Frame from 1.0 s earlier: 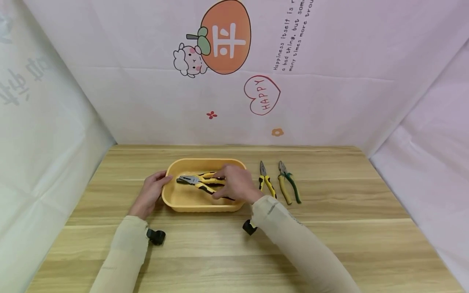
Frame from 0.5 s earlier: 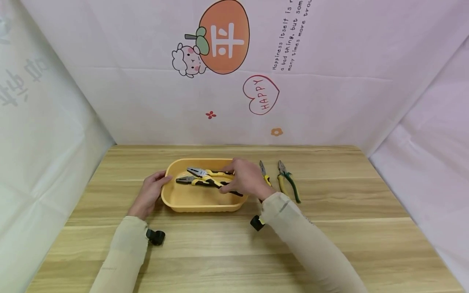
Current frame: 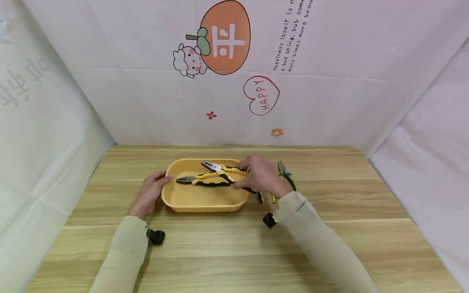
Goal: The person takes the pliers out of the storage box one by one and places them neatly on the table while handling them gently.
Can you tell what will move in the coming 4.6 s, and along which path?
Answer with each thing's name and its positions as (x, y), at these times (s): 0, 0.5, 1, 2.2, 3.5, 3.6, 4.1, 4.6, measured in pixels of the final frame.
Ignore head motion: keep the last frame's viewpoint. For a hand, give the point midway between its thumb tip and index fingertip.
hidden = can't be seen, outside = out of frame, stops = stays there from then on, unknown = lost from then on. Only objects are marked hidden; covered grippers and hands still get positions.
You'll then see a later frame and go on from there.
yellow and black combination pliers: (223, 171) (235, 167) (248, 162) (281, 160) (311, 162) (312, 163) (313, 169) (309, 175)
right hand: (238, 177) (250, 173) (261, 171) (290, 168) (318, 170) (318, 171) (318, 179) (315, 184)

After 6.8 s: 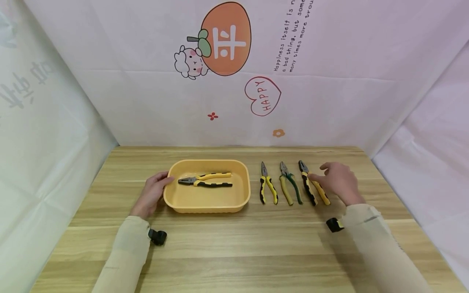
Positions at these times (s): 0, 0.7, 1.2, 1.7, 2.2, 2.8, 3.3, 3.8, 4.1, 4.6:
right hand: (319, 173) (308, 167) (289, 165) (270, 166) (246, 170) (227, 171) (214, 170) (211, 174) (210, 177) (209, 181)

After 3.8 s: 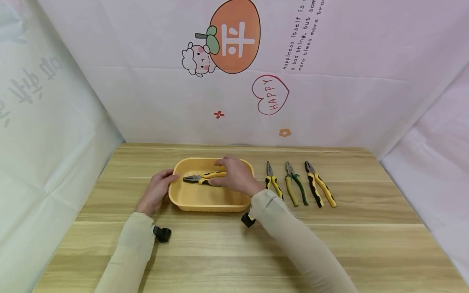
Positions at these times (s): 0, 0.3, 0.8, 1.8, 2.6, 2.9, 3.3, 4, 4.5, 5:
yellow and black combination pliers: (206, 179) (206, 179) (206, 179) (206, 180) (206, 181) (207, 178) (204, 169) (202, 161) (208, 159) (228, 158)
right hand: (216, 173) (215, 176) (214, 180) (217, 183) (218, 184) (218, 181) (218, 175) (217, 167) (224, 165) (242, 163)

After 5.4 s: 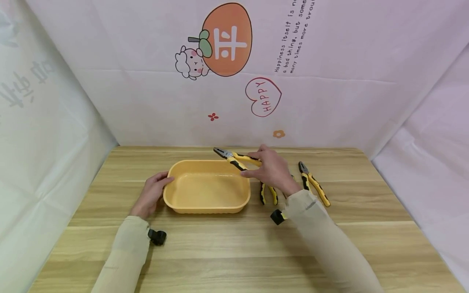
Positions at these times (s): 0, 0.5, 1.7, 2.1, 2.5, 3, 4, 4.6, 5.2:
yellow and black combination pliers: (235, 158) (249, 157) (272, 158) (280, 158) (287, 158) (296, 160) (314, 162) (325, 163) (335, 166)
right hand: (248, 164) (262, 164) (284, 165) (292, 164) (300, 165) (309, 167) (324, 169) (335, 171) (342, 174)

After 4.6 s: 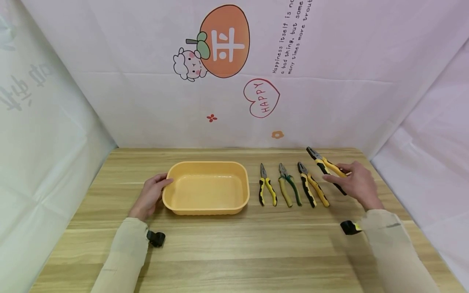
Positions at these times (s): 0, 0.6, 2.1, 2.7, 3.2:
yellow and black combination pliers: (324, 164) (333, 166) (332, 178) stops
right hand: (334, 171) (340, 174) (338, 185) stops

